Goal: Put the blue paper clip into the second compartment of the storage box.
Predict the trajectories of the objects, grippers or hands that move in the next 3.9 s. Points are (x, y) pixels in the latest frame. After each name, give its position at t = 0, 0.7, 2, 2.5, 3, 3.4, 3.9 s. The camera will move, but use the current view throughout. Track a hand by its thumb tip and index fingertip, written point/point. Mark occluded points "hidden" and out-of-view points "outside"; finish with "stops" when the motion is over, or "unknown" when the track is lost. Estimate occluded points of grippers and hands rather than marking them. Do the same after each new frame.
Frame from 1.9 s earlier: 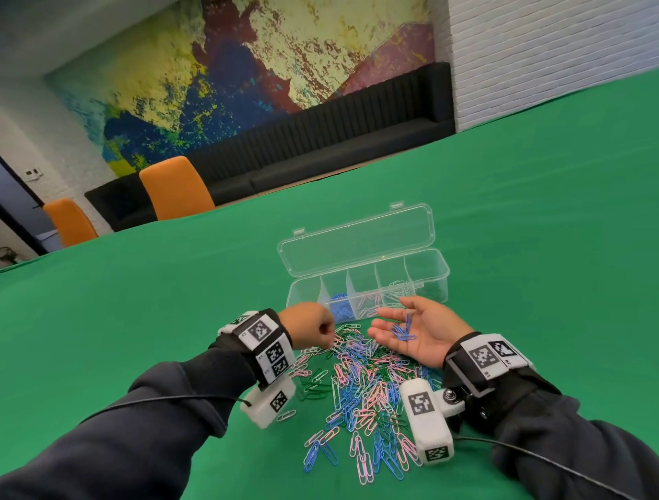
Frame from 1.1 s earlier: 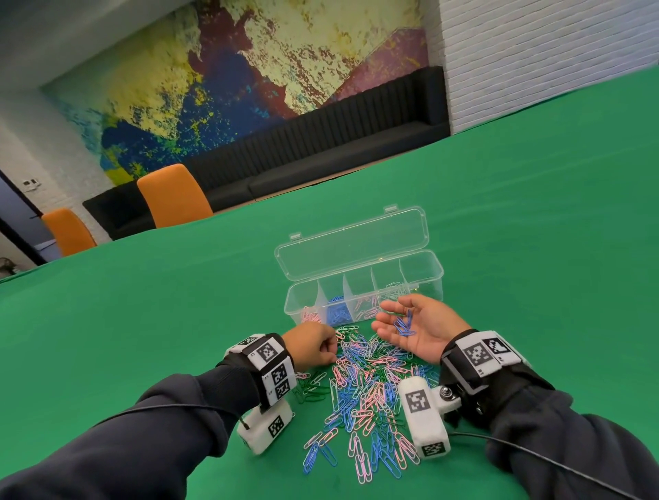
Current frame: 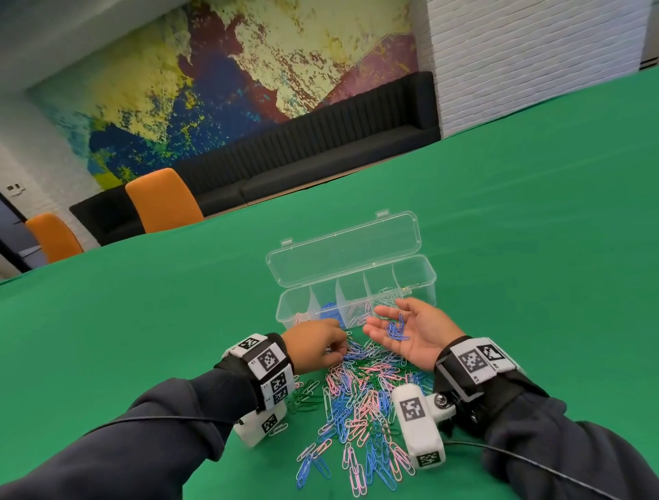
left hand: (342, 351)/(341, 351) (347, 336)/(352, 331) (328, 354)/(332, 354) (338, 360)/(336, 349) (350, 344)/(341, 353) (348, 344)/(345, 345) (356, 312)/(360, 309)

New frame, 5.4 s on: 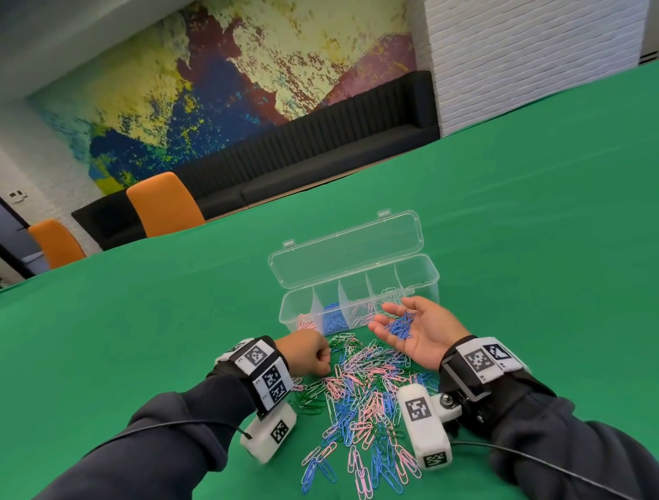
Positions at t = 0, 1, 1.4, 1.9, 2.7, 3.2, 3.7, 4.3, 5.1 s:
left hand: (326, 362)/(323, 365) (351, 323)/(351, 328) (339, 347)/(335, 348) (342, 353)/(331, 358) (328, 340)/(333, 340) (334, 335)/(330, 344) (354, 302)/(355, 302) (348, 383)/(352, 368) (345, 374)/(340, 374)
right hand: (398, 300)/(384, 308) (394, 306)/(380, 317) (396, 302)/(379, 313) (395, 303)/(378, 314) (395, 303)/(378, 314) (396, 303)/(379, 313) (390, 306)/(373, 319) (395, 302)/(378, 311) (398, 301)/(380, 310)

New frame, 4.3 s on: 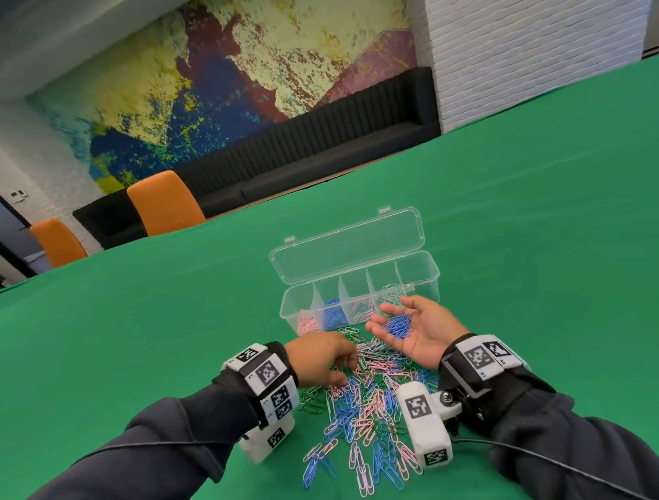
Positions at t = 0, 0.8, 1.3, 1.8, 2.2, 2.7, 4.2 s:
left hand: (350, 380)/(354, 365) (347, 371)/(342, 371) (348, 381)/(344, 376) (349, 351)/(346, 348) (345, 338)/(354, 327) (293, 303)/(297, 301) (262, 319)/(270, 319)
right hand: (397, 299)/(380, 307) (399, 298)/(382, 307) (398, 298)/(382, 308) (398, 297)/(383, 307) (399, 298)/(383, 308) (396, 300)/(376, 310) (322, 478)/(305, 442)

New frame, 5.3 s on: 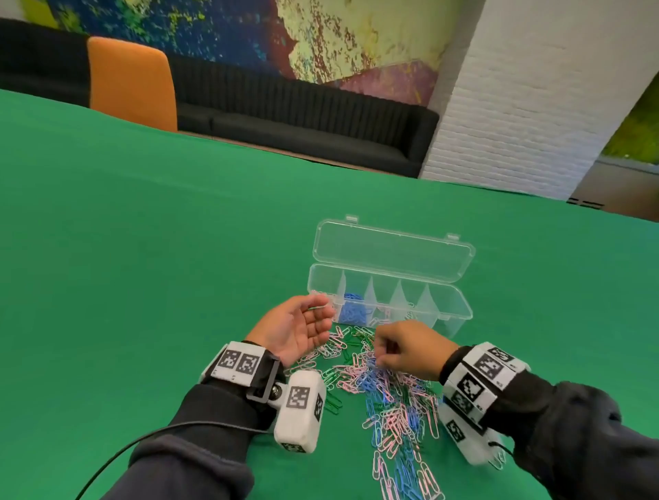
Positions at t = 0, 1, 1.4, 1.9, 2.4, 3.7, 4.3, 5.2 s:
bunch of blue paper clips: hidden (335, 348) (334, 340) (327, 340) (334, 345) (329, 336) stops
left hand: (317, 298)/(330, 302) (338, 322)/(355, 327) (333, 317)/(354, 321) (332, 324)/(345, 318) (334, 318)/(354, 324) (324, 312)/(347, 316) stops
right hand: (374, 357)/(379, 359) (370, 336)/(381, 338) (365, 368)/(372, 360) (363, 383)/(370, 386) (362, 323)/(362, 320) (365, 400)/(378, 392) (357, 397)/(364, 397) (371, 353)/(373, 354)

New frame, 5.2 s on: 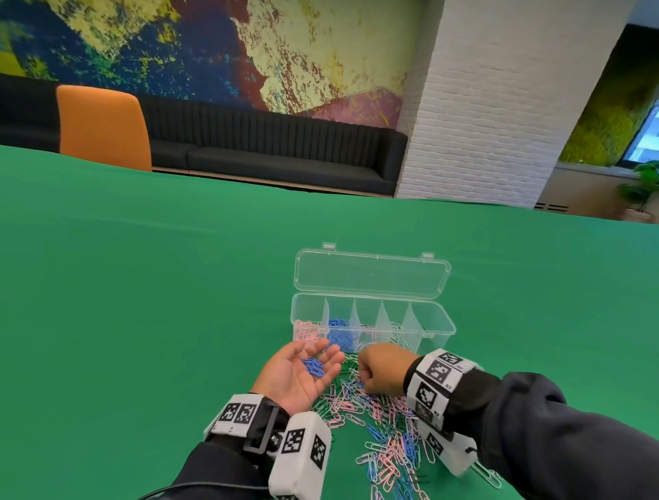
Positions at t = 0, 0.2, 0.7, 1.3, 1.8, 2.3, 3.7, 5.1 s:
bunch of blue paper clips: (314, 367) (315, 368) (327, 373) (303, 357) (305, 359) (311, 362) (320, 370) (326, 371)
left hand: (307, 340)/(330, 343) (308, 340)/(331, 343) (319, 343)/(347, 352) (296, 331)/(321, 335) (299, 332)/(323, 337) (303, 334)/(327, 340) (322, 347)/(337, 349) (321, 346)/(342, 351)
right hand: (361, 380)/(363, 380) (376, 371)/(363, 369) (363, 344)/(357, 335) (369, 378)/(372, 379) (373, 389)/(372, 384) (376, 383)/(379, 388) (373, 361)/(379, 363) (406, 385)/(409, 384)

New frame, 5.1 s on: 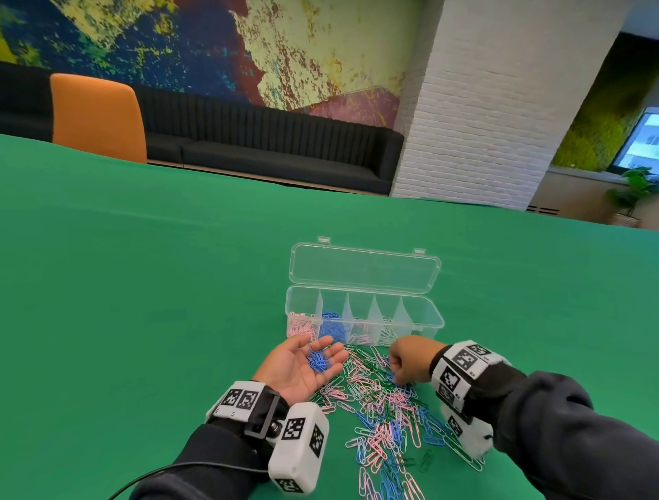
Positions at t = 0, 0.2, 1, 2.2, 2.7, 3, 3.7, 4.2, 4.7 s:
right hand: (395, 376)/(398, 374) (389, 363)/(392, 367) (398, 374)/(398, 374) (366, 340)/(369, 347) (388, 361)/(404, 361) (381, 378)/(391, 358) (381, 368)/(387, 366) (389, 374)/(387, 368) (385, 376)/(393, 376)

